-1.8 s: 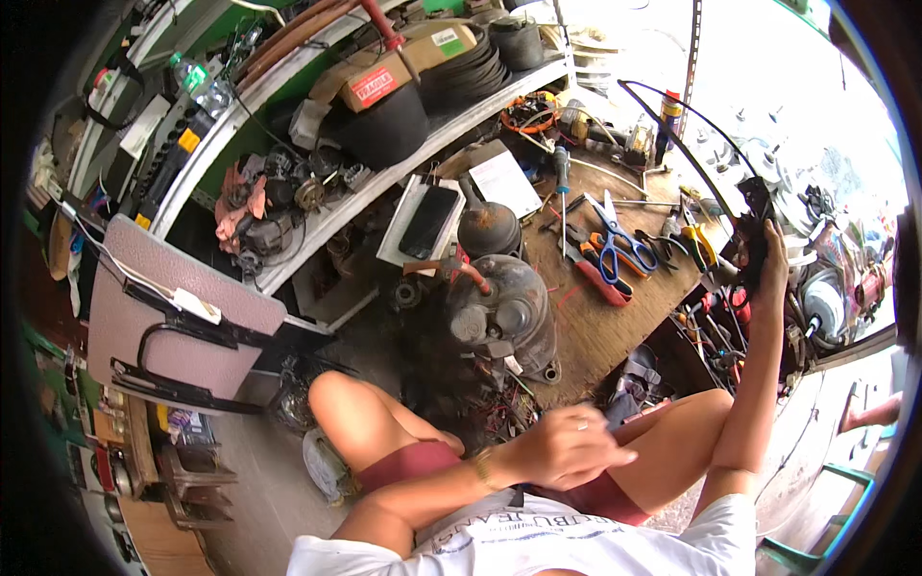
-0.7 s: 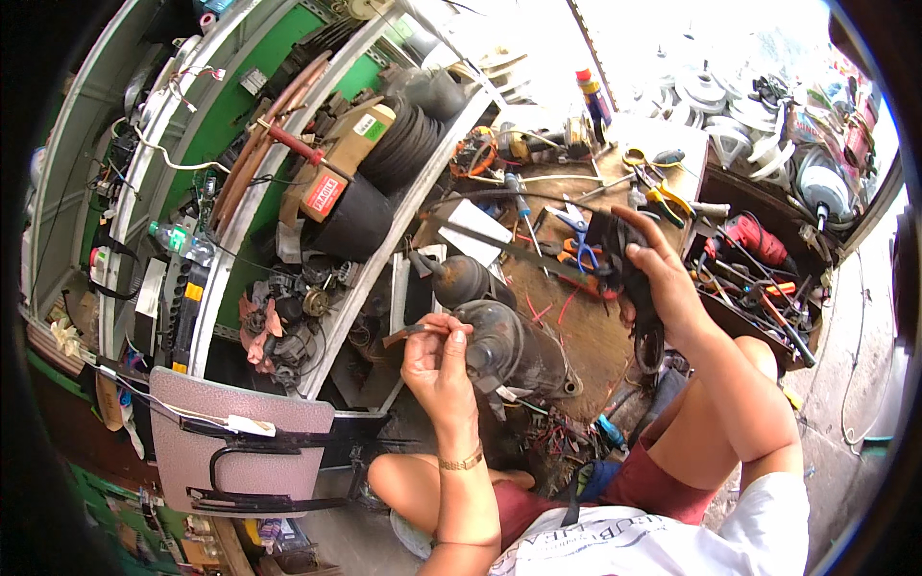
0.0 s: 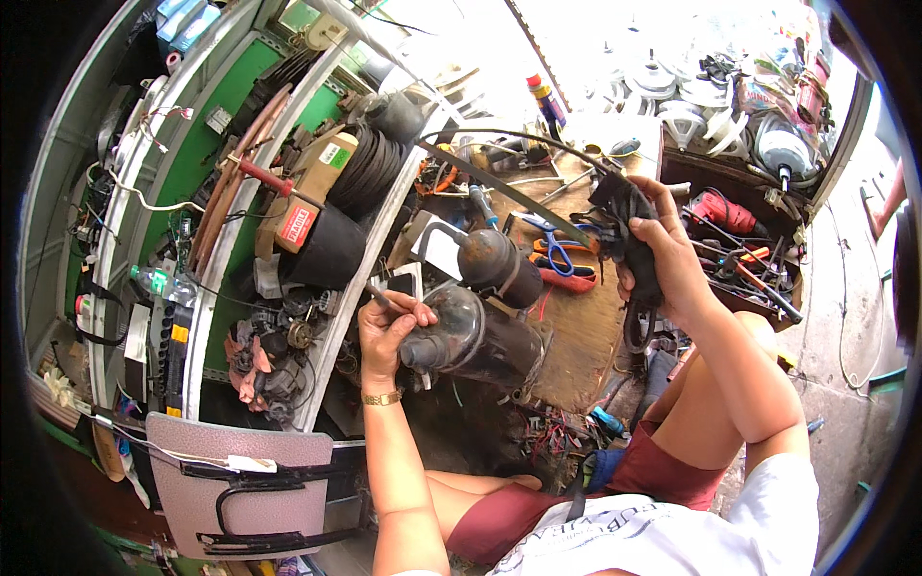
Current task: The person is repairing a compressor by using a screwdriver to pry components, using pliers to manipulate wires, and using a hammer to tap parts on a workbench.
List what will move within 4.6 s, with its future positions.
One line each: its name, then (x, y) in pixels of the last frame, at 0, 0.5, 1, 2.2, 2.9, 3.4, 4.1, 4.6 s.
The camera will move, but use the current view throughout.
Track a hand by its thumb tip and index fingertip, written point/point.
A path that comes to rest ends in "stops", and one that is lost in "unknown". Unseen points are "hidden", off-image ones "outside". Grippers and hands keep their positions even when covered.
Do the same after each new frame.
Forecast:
hacksaw with black wrapped handle: (565, 225) (552, 285) (541, 296) (527, 273) (531, 268) (524, 259) (562, 310) (538, 278)
dark metal compressor with canister and pipes: (478, 331) (488, 344) (483, 347) (476, 349) (481, 350) (475, 347) (472, 353) (480, 342)
left hand: (416, 317)/(417, 307) (402, 312)/(383, 285) (448, 270)/(440, 289) (467, 268)/(450, 296) (468, 265)/(448, 294) (466, 264)/(444, 289) (460, 271)/(443, 294) (470, 272)/(449, 298)
right hand: (633, 221)/(628, 181) (617, 285)/(610, 236) (606, 296)/(601, 250) (573, 273)/(571, 229) (572, 271)/(576, 224) (565, 261)/(567, 220) (620, 323)/(617, 263) (592, 279)/(594, 231)

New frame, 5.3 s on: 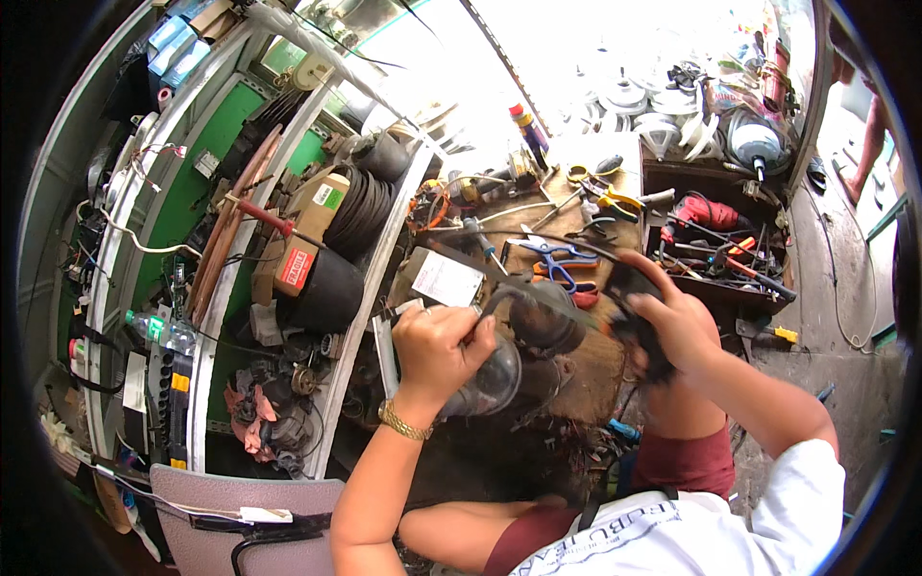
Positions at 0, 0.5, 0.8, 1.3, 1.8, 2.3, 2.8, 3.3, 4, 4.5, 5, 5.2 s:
hacksaw with black wrapped handle: (576, 314) (600, 339) (577, 314) (589, 327) (548, 302) (547, 297) (624, 359) (639, 366) (585, 325) (560, 304) (558, 307) (593, 352)
left hand: (488, 315)/(468, 335) (491, 316)/(469, 334) (498, 316)/(474, 333) (490, 313)/(467, 331) (479, 300)/(464, 306) (512, 272)/(493, 279) (510, 271)/(484, 287) (514, 260)/(485, 296) (521, 255)/(503, 290) (517, 251)/(500, 286) (513, 252)/(488, 286) (503, 260)/(482, 292)
right hand: (629, 305)/(619, 256) (666, 346)/(664, 287) (635, 316)/(626, 273) (652, 330)/(646, 277) (589, 284)/(589, 245) (583, 283)/(579, 241) (692, 375)/(684, 308) (706, 348)/(688, 310) (643, 316)/(630, 265) (607, 288)/(595, 241) (610, 302)/(600, 253) (650, 354)/(635, 301)

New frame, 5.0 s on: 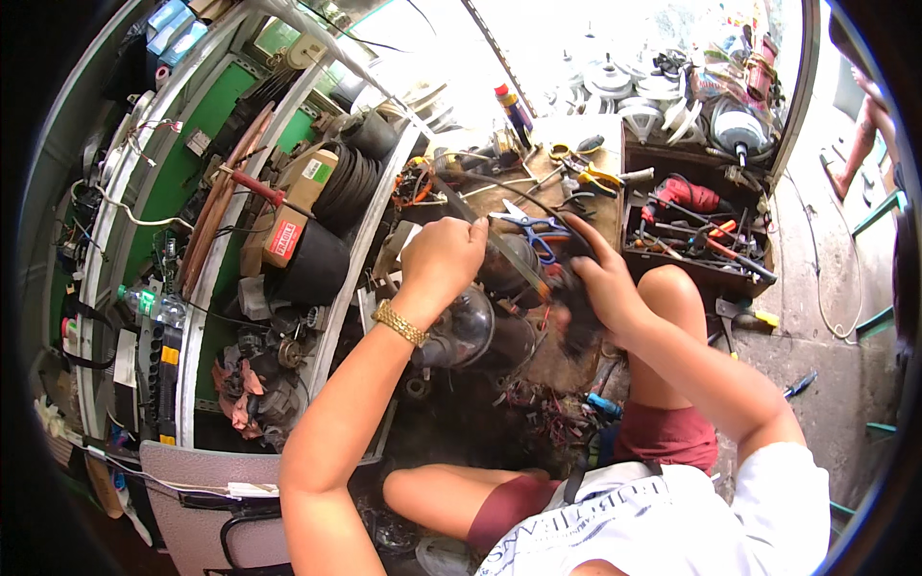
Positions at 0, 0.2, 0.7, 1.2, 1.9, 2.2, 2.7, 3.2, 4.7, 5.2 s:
hacksaw with black wrapped handle: (527, 274) (562, 316) (540, 288) (520, 271) (556, 319) (512, 261) (532, 282) (549, 296) (557, 282) (539, 276)
left hand: (484, 222)/(461, 255) (475, 230)/(456, 261) (481, 220)/(463, 251) (474, 217)/(452, 254) (465, 224)/(446, 257) (469, 220)/(450, 252) (467, 215)/(449, 248) (465, 225)/(446, 256) (490, 234)/(463, 262) (494, 236)/(465, 263)
right hand: (577, 268)/(567, 223) (617, 317)/(601, 267) (592, 285)/(588, 233) (572, 272)/(565, 221) (608, 318)/(597, 262) (555, 265)/(543, 217) (578, 273)/(566, 229) (597, 278)/(581, 231) (602, 248)/(579, 216) (576, 251)/(558, 210)

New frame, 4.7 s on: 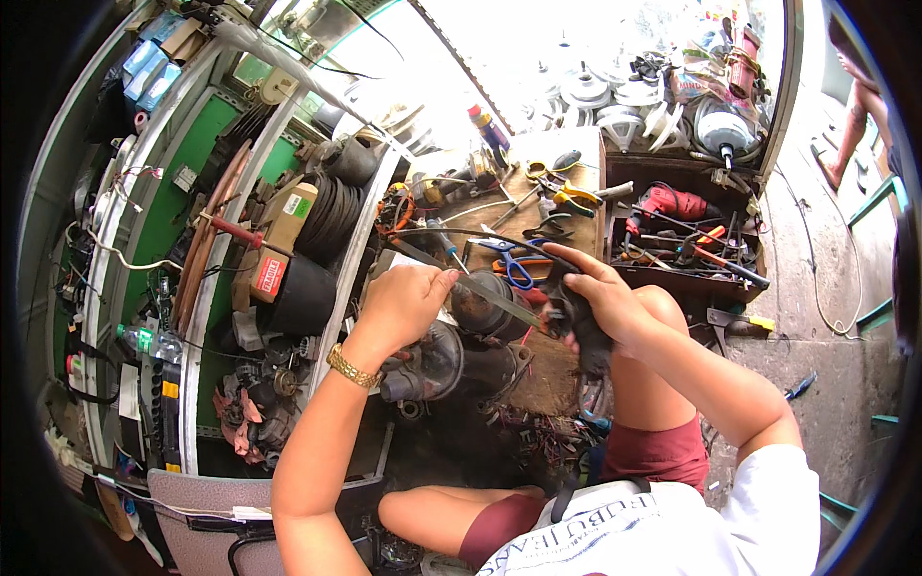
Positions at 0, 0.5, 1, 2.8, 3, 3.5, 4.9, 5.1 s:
hacksaw with black wrapped handle: (526, 315) (510, 310) (514, 311) (536, 220) stops
dark metal compressor with canister and pipes: (455, 354) (452, 357) (448, 359) (432, 365) (430, 360) (432, 358) (436, 358) (428, 363)
orange and black pliers: (516, 268) (516, 268) (516, 268) (499, 277) (500, 273) (519, 246) (493, 294) (486, 299)
left hand: (456, 272)/(433, 299) (459, 274)/(434, 300) (451, 271)/(430, 296) (364, 365)/(344, 331) (366, 360)/(351, 332) (368, 358)/(354, 336) (377, 345)/(363, 328) (370, 357)/(338, 350)
right hand: (570, 279)/(547, 246) (546, 282)/(527, 240) (545, 288)/(523, 249) (506, 281)/(507, 274) (504, 273)/(508, 268) (505, 248)/(506, 246) (554, 284)/(504, 282) (540, 280)/(491, 264)

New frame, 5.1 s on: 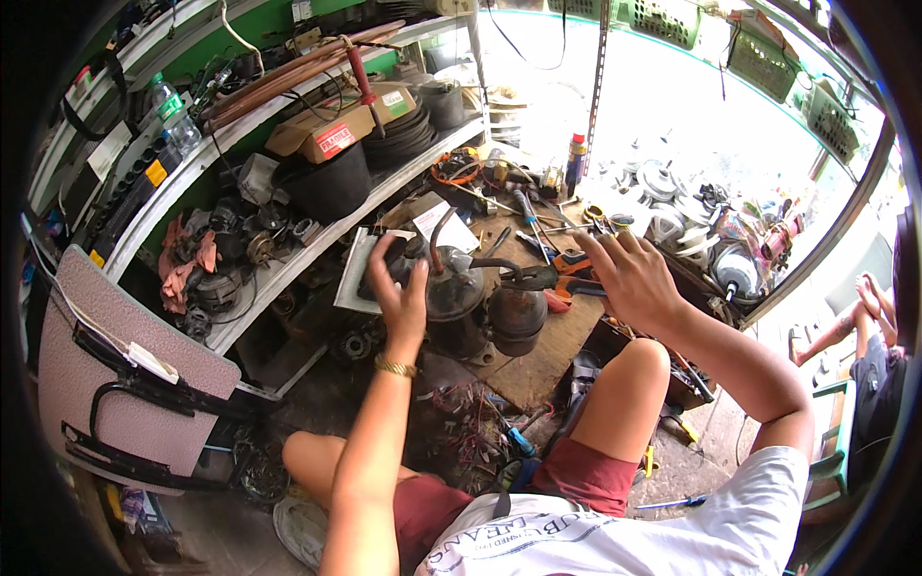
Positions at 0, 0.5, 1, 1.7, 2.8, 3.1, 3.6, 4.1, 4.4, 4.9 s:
hacksaw with black wrapped handle: (612, 244) (612, 244) (612, 244) (612, 244) (612, 244) (611, 238) (617, 229) (634, 303) (630, 304) (601, 302)
dark metal compressor with canister and pipes: (467, 300) (464, 301) (464, 301) (464, 301) (501, 306) (491, 299) (503, 282) (499, 292) stops
orange and black pliers: (558, 274) (564, 273) (559, 278) (551, 283) (541, 329) stops
left hand: (419, 263)/(392, 237) (602, 267)/(588, 225) (584, 244)/(606, 233) (577, 249)/(598, 250) (491, 303)/(498, 274) (489, 303)/(480, 283) (518, 258)/(501, 246) (532, 234)/(516, 231) (533, 232)/(511, 237) (539, 230)/(517, 234)
right hand: (610, 282)/(589, 249) (611, 272)/(589, 239) (614, 276)/(599, 253) (615, 298)/(607, 278) (551, 294)/(547, 284) (582, 274)/(580, 263) (614, 257)/(619, 245) (612, 331)/(621, 294) stops

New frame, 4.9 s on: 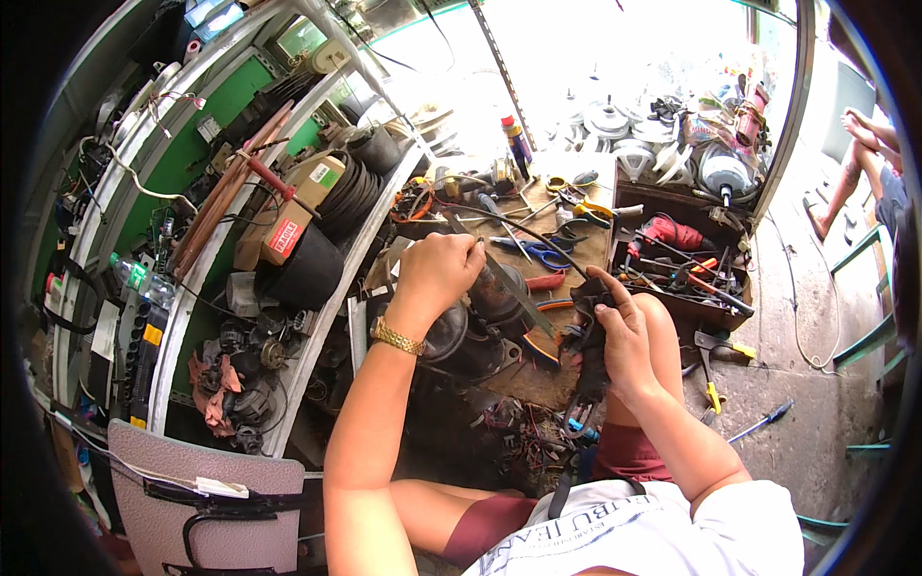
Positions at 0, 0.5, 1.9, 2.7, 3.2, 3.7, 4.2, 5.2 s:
hacksaw with black wrapped handle: (537, 314) (531, 312) (515, 281) (538, 319) (530, 310) (527, 284) (516, 280) (506, 270)
left hand: (482, 245)/(465, 257) (483, 243)/(467, 256) (485, 237)/(466, 257) (479, 244)/(463, 260) (494, 242)/(474, 261) (503, 239)/(482, 258) (492, 233)/(473, 251) (487, 234)/(467, 255)
right hand: (600, 306)/(591, 268) (581, 302)/(571, 262) (530, 286)/(544, 237) (567, 335)/(579, 265) (555, 315)/(573, 255) (548, 297)/(566, 241) (535, 283)/(550, 229) (522, 281)/(539, 227)

